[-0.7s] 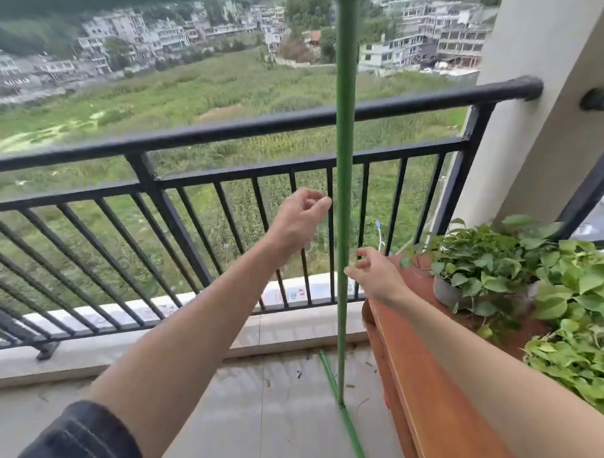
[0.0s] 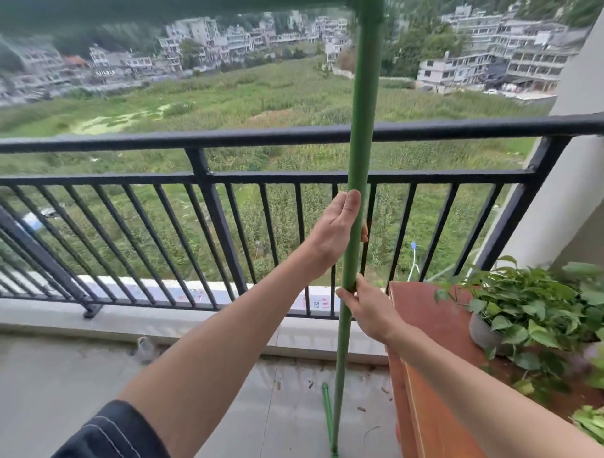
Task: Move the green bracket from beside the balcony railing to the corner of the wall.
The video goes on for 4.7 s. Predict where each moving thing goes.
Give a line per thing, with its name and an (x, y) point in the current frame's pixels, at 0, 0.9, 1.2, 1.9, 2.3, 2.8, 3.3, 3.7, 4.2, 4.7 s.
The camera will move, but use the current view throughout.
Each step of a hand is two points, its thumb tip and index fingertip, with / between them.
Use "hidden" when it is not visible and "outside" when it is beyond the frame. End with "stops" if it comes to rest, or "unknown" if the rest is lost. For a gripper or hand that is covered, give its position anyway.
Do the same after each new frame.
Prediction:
green pipe rack bracket: (355, 227) (18, 227) outside (38, 158) (6, 164) (120, 165) (85, 170) (37, 157) outside outside
left hand: (356, 192)/(366, 212) outside/(61, 293) outside unknown
right hand: (337, 288)/(343, 293) (104, 373)/(115, 371) outside/(28, 398) (80, 292)/(101, 297) (95, 326)/(113, 326) (155, 321)/(176, 332) (141, 317)/(160, 316) (108, 289)/(127, 288) (49, 288)/(69, 285) (9, 271)/(26, 267)

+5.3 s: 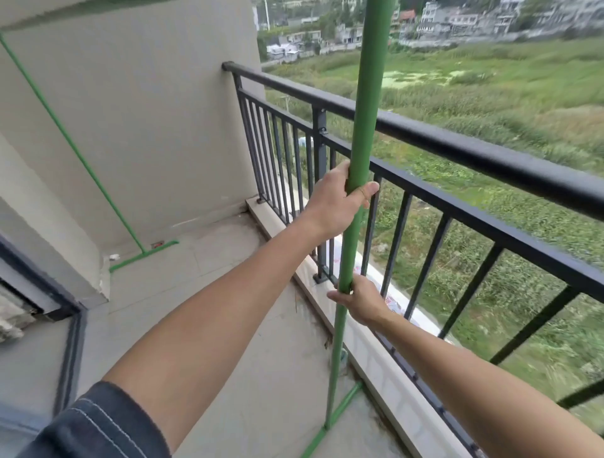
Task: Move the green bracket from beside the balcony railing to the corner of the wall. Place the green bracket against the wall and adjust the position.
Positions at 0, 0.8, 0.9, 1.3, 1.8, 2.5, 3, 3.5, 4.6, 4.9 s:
green pipe rack bracket: (353, 227) (114, 162) (114, 162) (114, 162) (114, 162) (114, 162) (114, 162) (114, 162) (116, 93) (145, 93)
left hand: (376, 181)/(365, 184) (163, 354)/(171, 353) (102, 399)/(112, 399) outside outside outside (24, 175)/(29, 177) (27, 112)/(30, 113) (105, 75)/(105, 77) (134, 74)/(137, 78)
right hand: (329, 292)/(341, 293) (265, 385)/(273, 387) (233, 400)/(236, 403) (151, 392)/(146, 394) (105, 273)/(102, 274) (90, 202)/(88, 202) (104, 169)/(103, 169) (82, 144)/(81, 144) (122, 118)/(126, 121) (148, 116)/(152, 119)

